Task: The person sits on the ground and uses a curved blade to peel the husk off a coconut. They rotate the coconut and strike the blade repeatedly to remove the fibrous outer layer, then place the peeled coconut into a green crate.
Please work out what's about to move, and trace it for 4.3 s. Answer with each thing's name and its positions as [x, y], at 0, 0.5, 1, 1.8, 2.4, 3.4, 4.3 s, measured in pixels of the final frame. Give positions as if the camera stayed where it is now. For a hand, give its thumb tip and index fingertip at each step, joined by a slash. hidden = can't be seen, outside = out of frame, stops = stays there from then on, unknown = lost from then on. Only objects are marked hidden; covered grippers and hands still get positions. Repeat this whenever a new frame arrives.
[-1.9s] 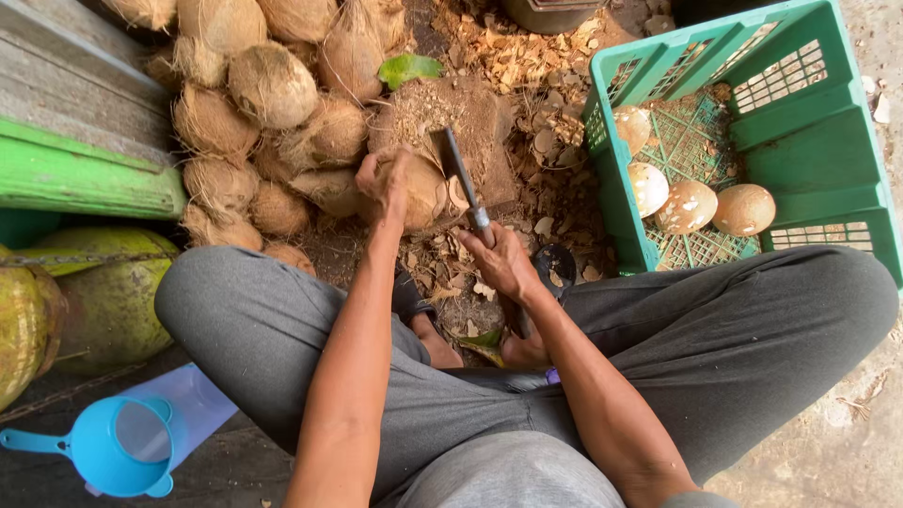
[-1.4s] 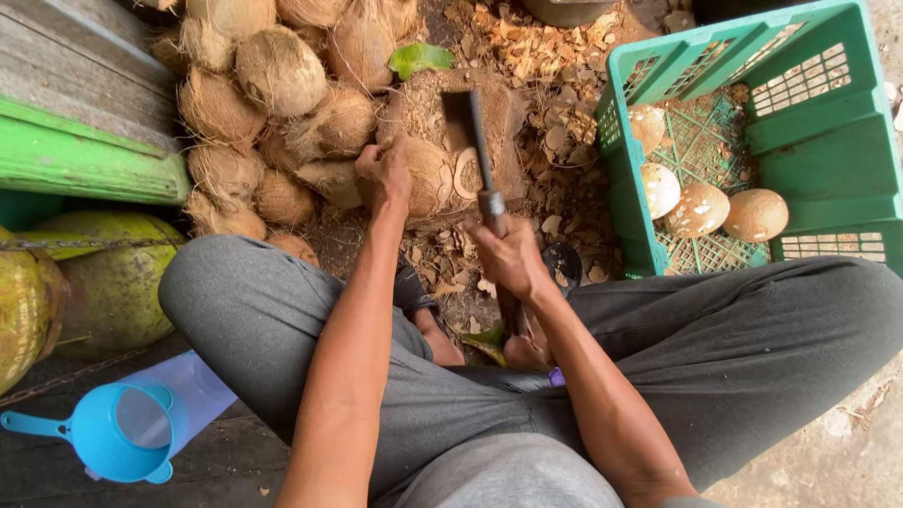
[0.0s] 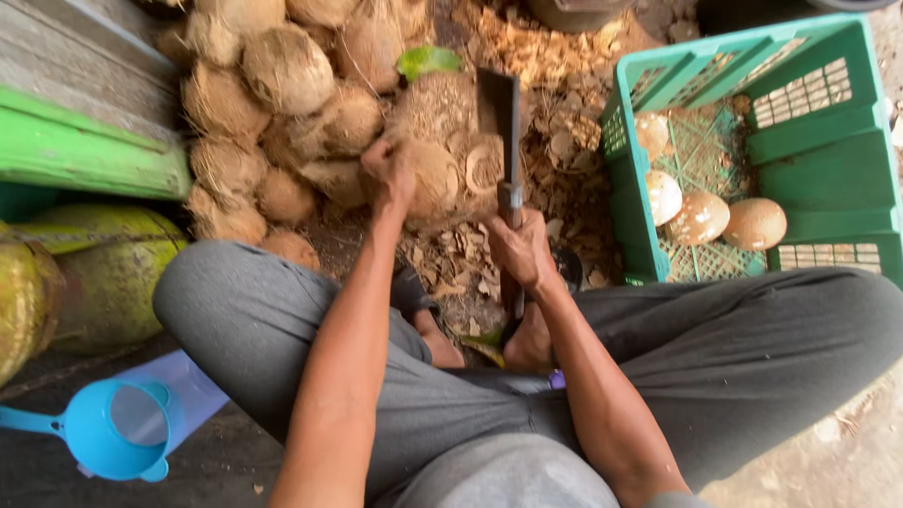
cleaver with wooden handle: [511, 176] [527, 174] [483, 183] [525, 157] [469, 185] [480, 207] [518, 193]
left hand: [404, 146]/[397, 166] [398, 126]/[392, 151] [404, 119]/[389, 137] [403, 133]/[401, 145] [401, 137]/[397, 145] [404, 140]/[391, 144] [409, 133]/[406, 140]
right hand: [483, 209]/[497, 236] [479, 203]/[489, 229] [471, 229]/[480, 245] [494, 210]/[497, 223] [467, 224]/[474, 243] [472, 237]/[484, 255] [472, 222]/[476, 239]

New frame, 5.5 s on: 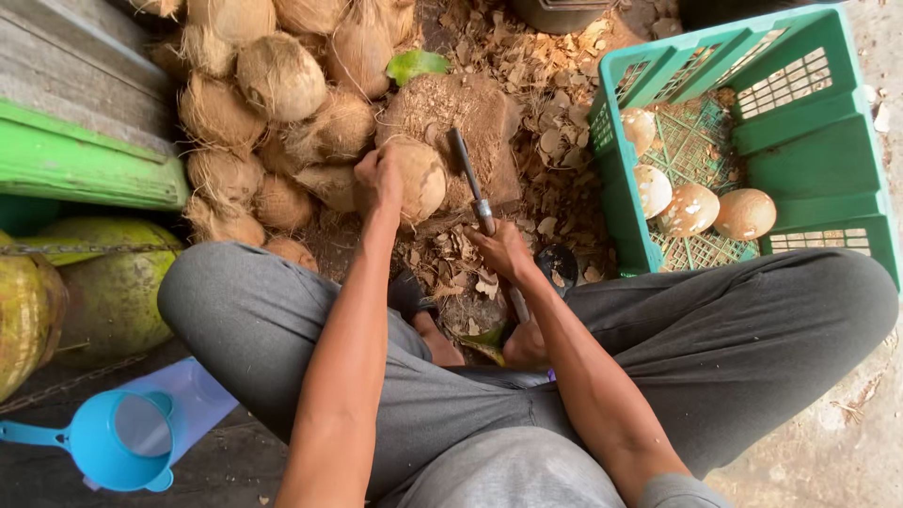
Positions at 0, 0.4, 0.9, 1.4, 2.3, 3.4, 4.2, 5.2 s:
brown coconut: [413, 181] [413, 181] [411, 180] [413, 178] [413, 176] [423, 171] [417, 160] [414, 165]
cleaver with wooden handle: [476, 193] [513, 162] [496, 181] [462, 189] [470, 194] [472, 182] [471, 179] [470, 172]
left hand: [387, 141]/[397, 159] [387, 138]/[394, 162] [389, 138]/[394, 157] [396, 131]/[396, 131] [387, 139]/[387, 143] [409, 132]/[392, 137] [405, 131]/[395, 141] [390, 136]/[389, 132]
right hand: [466, 228]/[481, 245] [476, 203]/[483, 227] [456, 215]/[465, 229] [454, 225]/[466, 245] [461, 221]/[475, 233] [465, 219]/[471, 234] [465, 219]/[475, 233] [450, 206]/[461, 228]

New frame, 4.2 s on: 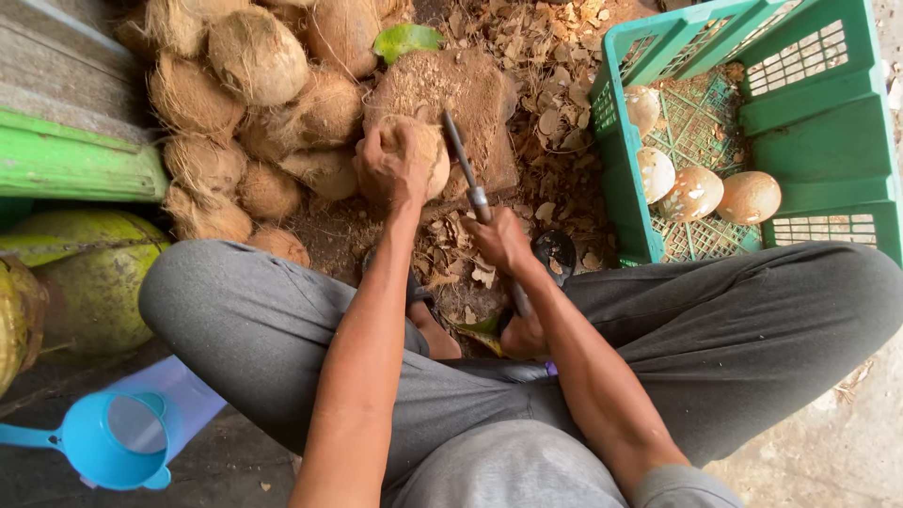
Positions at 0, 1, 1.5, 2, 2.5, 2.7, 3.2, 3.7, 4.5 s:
brown coconut: [415, 159] [412, 165] [411, 169] [408, 178] [407, 180] [410, 178] [411, 173] [411, 160] [403, 185]
cleaver with wooden handle: [471, 181] [470, 177] [468, 189] [472, 190] [491, 174] [473, 187] [501, 164] [507, 136] [467, 181]
left hand: [402, 129]/[392, 139] [387, 135]/[386, 130] [393, 127]/[397, 140] [430, 154]/[392, 145] [399, 146]/[386, 144] [380, 137]/[382, 146] [383, 146]/[384, 141] [389, 142]/[387, 148] [393, 148]/[387, 148]
right hand: [465, 222]/[475, 237] [450, 212]/[461, 235] [456, 228]/[470, 242] [462, 229]/[475, 236] [474, 225]/[479, 231] [461, 226]/[470, 243] [473, 208]/[483, 233] [474, 202]/[477, 221] [464, 225]/[470, 239]

